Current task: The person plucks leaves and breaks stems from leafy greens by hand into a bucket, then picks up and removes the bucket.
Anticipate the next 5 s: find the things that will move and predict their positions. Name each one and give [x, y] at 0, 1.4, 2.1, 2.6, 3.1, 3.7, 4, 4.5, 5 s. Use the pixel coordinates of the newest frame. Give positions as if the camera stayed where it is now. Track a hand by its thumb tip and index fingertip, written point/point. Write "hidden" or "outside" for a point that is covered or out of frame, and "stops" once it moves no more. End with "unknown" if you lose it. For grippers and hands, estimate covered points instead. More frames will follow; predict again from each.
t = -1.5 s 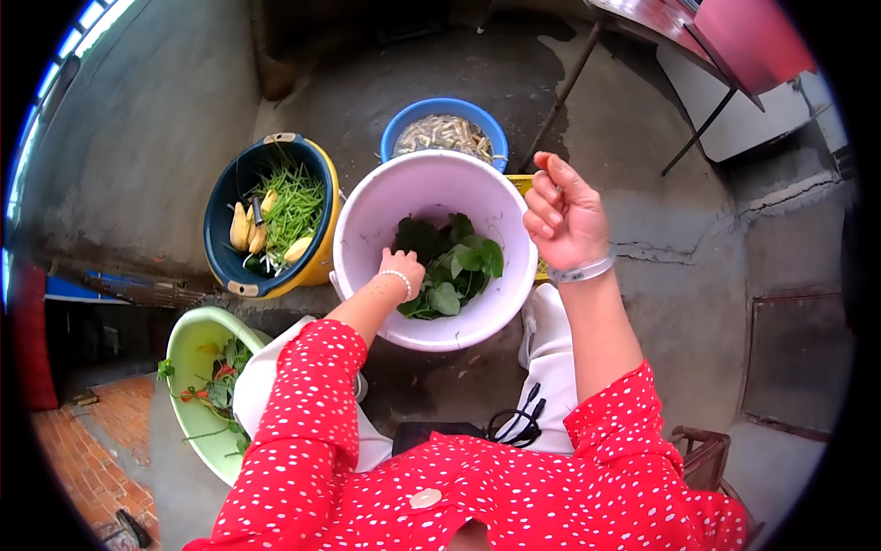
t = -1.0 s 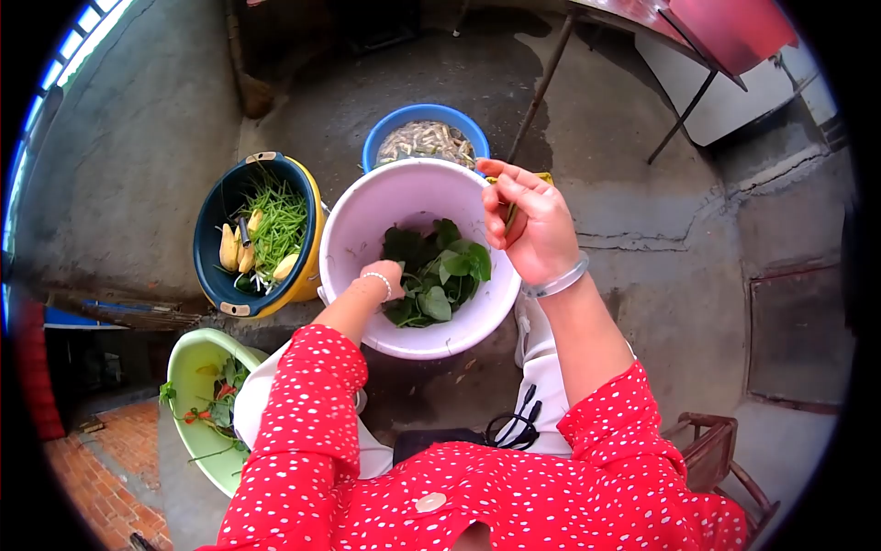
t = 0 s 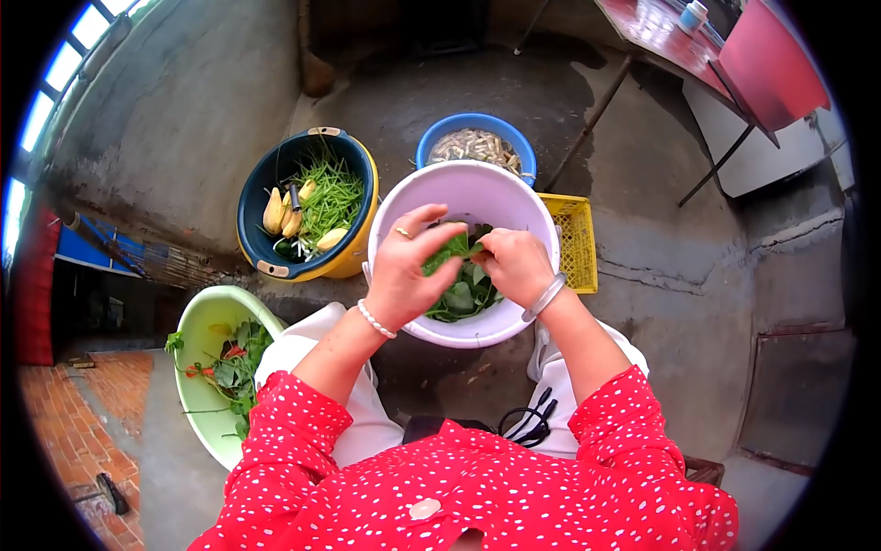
green leaf stem: [469, 252] [503, 248] [511, 240] [484, 238] [471, 245] [478, 239] [492, 236] [543, 217] [511, 235]
left hand: [453, 260]/[462, 228] [452, 270]/[450, 265] [476, 280]/[474, 278] [473, 245]/[475, 242] [468, 251]/[468, 249] [454, 242]/[454, 242] [437, 229]/[438, 228] [405, 223]/[407, 224] [475, 261]/[477, 249]
right hand: [478, 254]/[478, 255] [528, 197]/[528, 195] [541, 192]/[541, 186] [495, 235]/[495, 229] [478, 253]/[480, 251] [510, 217]/[511, 214] [538, 207]/[538, 206] [603, 201]/[601, 198] [544, 213]/[545, 209]

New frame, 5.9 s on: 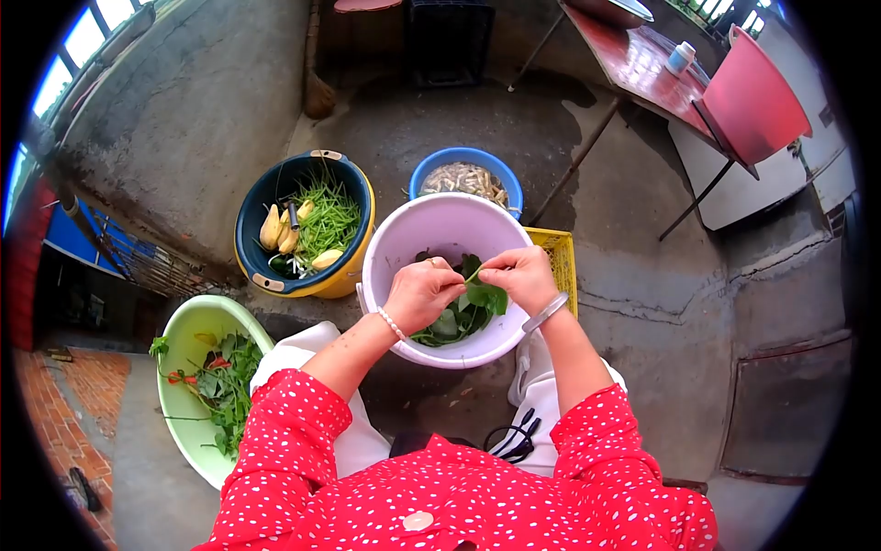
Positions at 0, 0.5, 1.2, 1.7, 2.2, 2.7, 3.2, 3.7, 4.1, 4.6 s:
green leaf stem: [474, 275] [470, 262] [469, 265] [572, 230] [490, 267] [471, 275] [475, 269] [471, 267] [465, 269] [556, 238]
left hand: [461, 290]/[461, 286] [462, 283]/[455, 277] [462, 264]/[461, 262] [431, 296]/[430, 296] [466, 287]/[465, 279] [453, 281]/[454, 273] [463, 287]/[460, 284] [471, 291]/[467, 283] [462, 264]/[461, 266] [449, 291]/[438, 289]
right hand: [483, 272]/[482, 266] [516, 247]/[509, 247] [473, 268]/[473, 269] [611, 208]/[609, 209] [516, 240]/[516, 242] [486, 285]/[487, 279] [529, 234]/[526, 239] [474, 266]/[473, 263] [465, 276]/[466, 274] [568, 218]/[568, 227]

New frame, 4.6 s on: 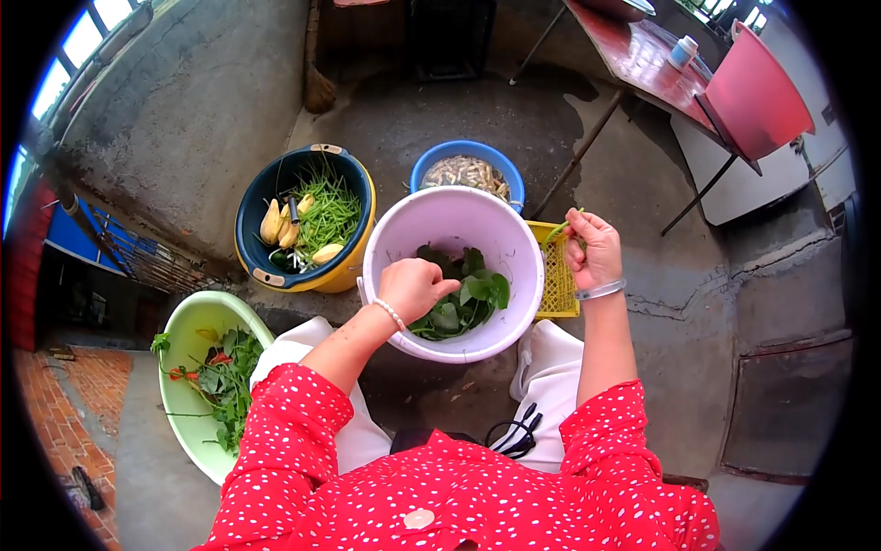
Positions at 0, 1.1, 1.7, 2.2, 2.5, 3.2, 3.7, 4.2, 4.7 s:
green leaf stem: [557, 231] [471, 265] [472, 258] [471, 251] [470, 263] [481, 255] [521, 241] [476, 253] [475, 264]
left hand: [449, 284]/[438, 282] [460, 274]/[460, 270] [465, 276]/[463, 271] [465, 269]/[459, 256] [465, 258]/[466, 258] [467, 258]/[467, 243] [458, 293]/[461, 290] [464, 266]/[467, 267] [468, 276]/[464, 271]
right hand: [570, 210]/[570, 220] [484, 268]/[485, 265] [551, 215]/[545, 219] [476, 262]/[477, 262] [470, 270]/[470, 267] [490, 262]/[489, 259] [529, 227]/[528, 227] [492, 245]/[491, 251] [485, 253]/[485, 261]

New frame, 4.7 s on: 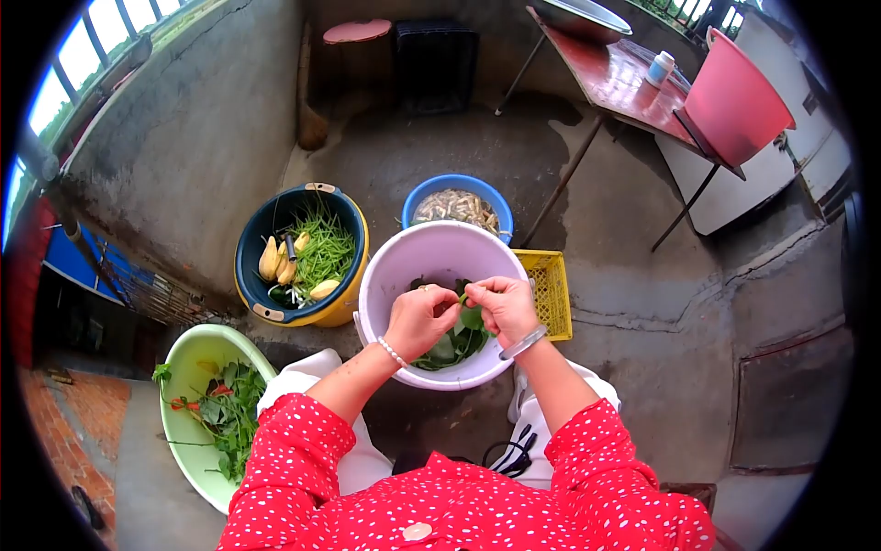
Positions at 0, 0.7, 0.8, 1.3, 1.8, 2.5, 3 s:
lilac plastic bucket: [445, 304] [445, 304] [445, 304] [445, 304] [445, 304] [444, 307] [475, 281]
green leaf stem: [463, 296] [454, 302] [448, 305] [477, 322] [361, 262] hidden hidden
left hand: [457, 308]/[453, 303] [442, 308]/[444, 306] [434, 299]/[435, 296] [439, 344]/[432, 341] [426, 354]/[422, 354] [403, 313]/[390, 305] [386, 273]/[382, 274]
right hand: [471, 286]/[471, 293] [455, 303]/[454, 313] [453, 314]/[455, 324] [467, 299]/[457, 299] [348, 233]/[341, 240] [509, 313]/[521, 312] [560, 273]/[565, 272]

